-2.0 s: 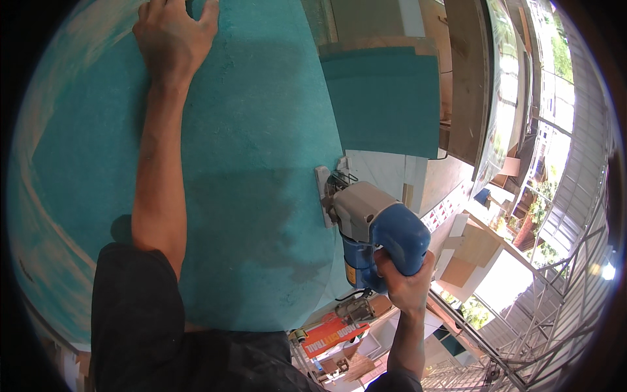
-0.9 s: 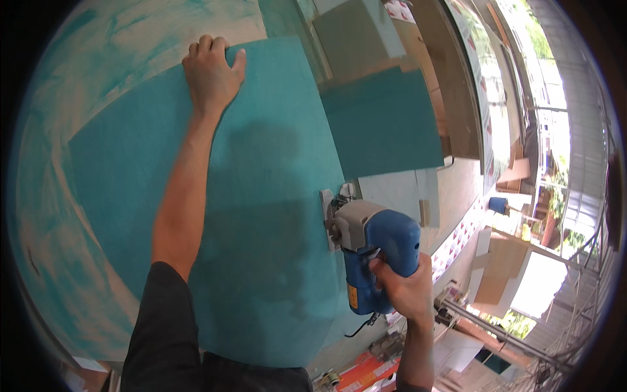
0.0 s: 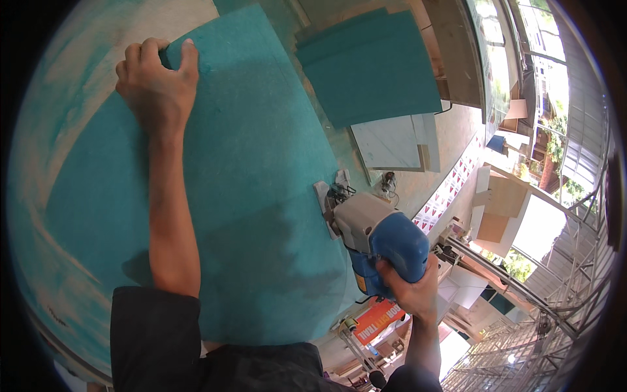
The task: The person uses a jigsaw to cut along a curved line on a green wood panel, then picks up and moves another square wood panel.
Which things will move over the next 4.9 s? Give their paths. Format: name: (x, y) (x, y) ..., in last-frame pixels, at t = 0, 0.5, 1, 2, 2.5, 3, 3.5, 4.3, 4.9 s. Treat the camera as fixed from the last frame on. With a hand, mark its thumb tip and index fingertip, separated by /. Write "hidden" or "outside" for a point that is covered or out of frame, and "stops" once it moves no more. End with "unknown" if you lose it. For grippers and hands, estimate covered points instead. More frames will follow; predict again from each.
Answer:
blue and grey jigsaw: (375, 238) (377, 234) (375, 227) (376, 216) (371, 210) (369, 201) (363, 190) (360, 171) (354, 156)
curved shield-shaped green panel: (211, 186) (207, 185) (203, 187) (197, 188) (190, 190) (186, 191) (180, 191) stops
left hand: (188, 45)/(167, 46) (188, 45)/(166, 44) (187, 46)/(166, 46) (186, 45)/(165, 44) (184, 46)/(161, 47) (181, 45)/(159, 48) (176, 46)/(154, 50) stops
right hand: (383, 264)/(382, 260) (387, 261)/(385, 257) (387, 255)/(385, 250) (386, 242)/(385, 233) (384, 234)/(386, 234) (384, 227)/(384, 224) (379, 214)/(382, 220) (380, 195)/(383, 198) (374, 180)/(379, 182)

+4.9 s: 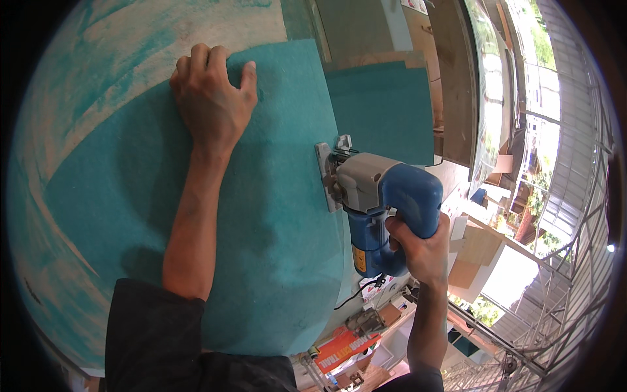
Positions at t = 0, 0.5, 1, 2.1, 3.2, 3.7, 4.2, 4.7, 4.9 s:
blue and grey jigsaw: (378, 202) (377, 191) (377, 181) hidden (375, 154) (373, 148) (373, 144) stops
curved shield-shaped green panel: (219, 199) (217, 198) (216, 198) (220, 199) (216, 203) (215, 206) (217, 208) stops
left hand: (249, 64)/(229, 57) (248, 63)/(226, 57) (247, 63)/(226, 57) (249, 68)/(229, 60) (255, 73)/(232, 63) (255, 76)/(233, 66) (257, 81)/(235, 71) (258, 88)/(236, 77) (259, 89)/(237, 77)
right hand: (391, 222)/(392, 223) (392, 209)/(394, 212) (392, 199)/(394, 202) unknown

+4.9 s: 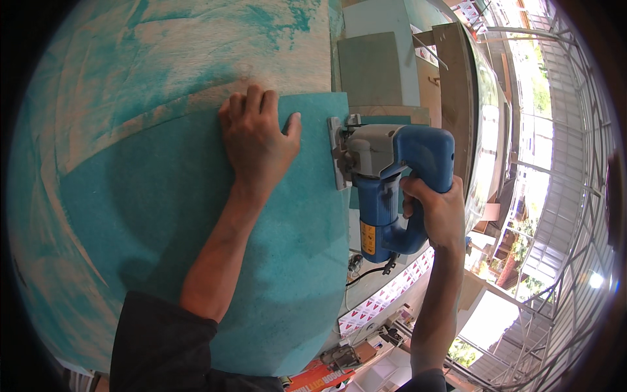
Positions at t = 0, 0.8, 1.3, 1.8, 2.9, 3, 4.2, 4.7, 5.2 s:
blue and grey jigsaw: (389, 180) (388, 178) (389, 181) (388, 184) (392, 194) (392, 193) (343, 363) (301, 361) (309, 345)
curved shield-shaped green panel: (231, 226) (229, 236) (230, 241) (227, 250) (235, 270) (235, 271) (260, 271) (235, 267) (193, 293)
left hand: (291, 116)/(275, 100) (295, 126)/(279, 113) (298, 134)/(282, 119) (300, 143)/(283, 128) (303, 168)/(286, 154) (303, 169)/(286, 156) (284, 303)/(281, 304) (263, 334)/(261, 321) (204, 355)/(202, 341)

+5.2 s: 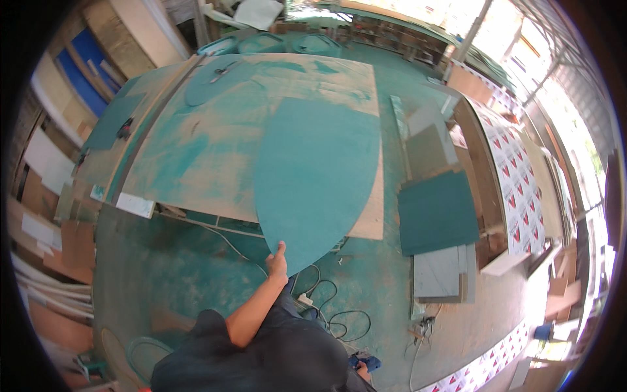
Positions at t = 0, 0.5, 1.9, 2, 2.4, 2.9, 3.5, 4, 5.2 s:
blue and grey jigsaw: (363, 361) (369, 339) (384, 292) (386, 279) (300, 214) (218, 173) (229, 176) (214, 174) (214, 174)
curved shield-shaped green panel: (315, 176) (299, 186) (298, 77) stops
left hand: (283, 242)/(286, 244) (244, 254)/(252, 260) (228, 150)/(229, 150) (214, 179)/(217, 180) (201, 301)/(198, 301) (208, 362)/(211, 365) (174, 330)/(180, 334) (101, 231)/(104, 232) (97, 129)/(102, 130)
right hand: (362, 363)/(362, 365) (366, 343)/(368, 345) (403, 296)/(402, 297) (403, 285)/(403, 284) (323, 219)/(319, 215) (241, 175)/(239, 171) (250, 170)/(249, 174) (175, 154)/(182, 151) (110, 166)/(114, 168)

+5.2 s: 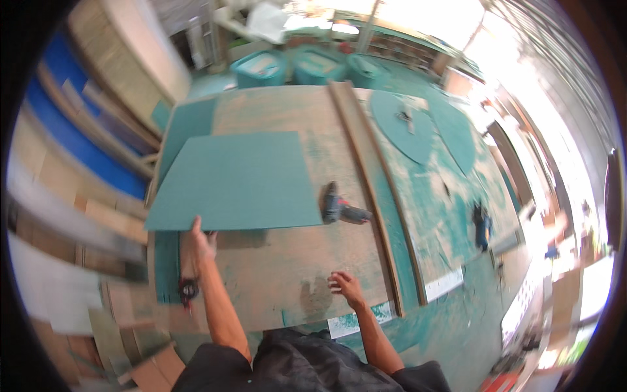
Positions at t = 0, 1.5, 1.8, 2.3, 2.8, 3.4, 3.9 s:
square green panel: (240, 182) (499, 220) (511, 223) (514, 216) (496, 204) stops
left hand: (198, 218)/(199, 215) (509, 242)/(504, 235) (513, 232)/(512, 227) (513, 220)/(512, 216) (493, 220)/(491, 218) (497, 234)/(490, 238) (500, 234)/(497, 223)
right hand: (335, 276)/(332, 276) outside (400, 386)/(397, 383) (454, 352)/(451, 350) (482, 334)/(479, 334) (506, 297)/(503, 298) (509, 242)/(506, 245)

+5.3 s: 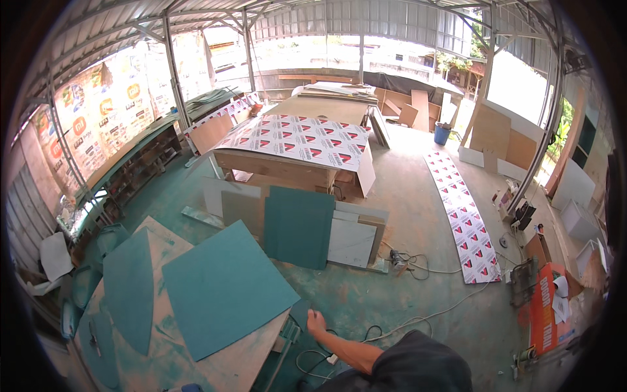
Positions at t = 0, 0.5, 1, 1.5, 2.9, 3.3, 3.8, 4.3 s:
blue and grey jigsaw: (189, 388) (189, 388) (189, 388) (189, 388) (397, 294) (433, 308) (374, 294) (304, 283)
square green panel: (227, 288) (227, 288) (227, 288) (227, 288) (227, 288) (227, 288) (228, 293) (231, 302)
left hand: outside outside outside outside (413, 321)/(405, 307) (324, 309)/(310, 299) (293, 295)/(277, 286) (266, 281)/(251, 276)
right hand: (312, 310)/(315, 312) (310, 365)/(313, 365) (330, 374)/(337, 375) (332, 377)/(338, 376) (402, 306)/(405, 299) (439, 316)/(440, 313) (388, 307)/(388, 303) (326, 296)/(331, 293)

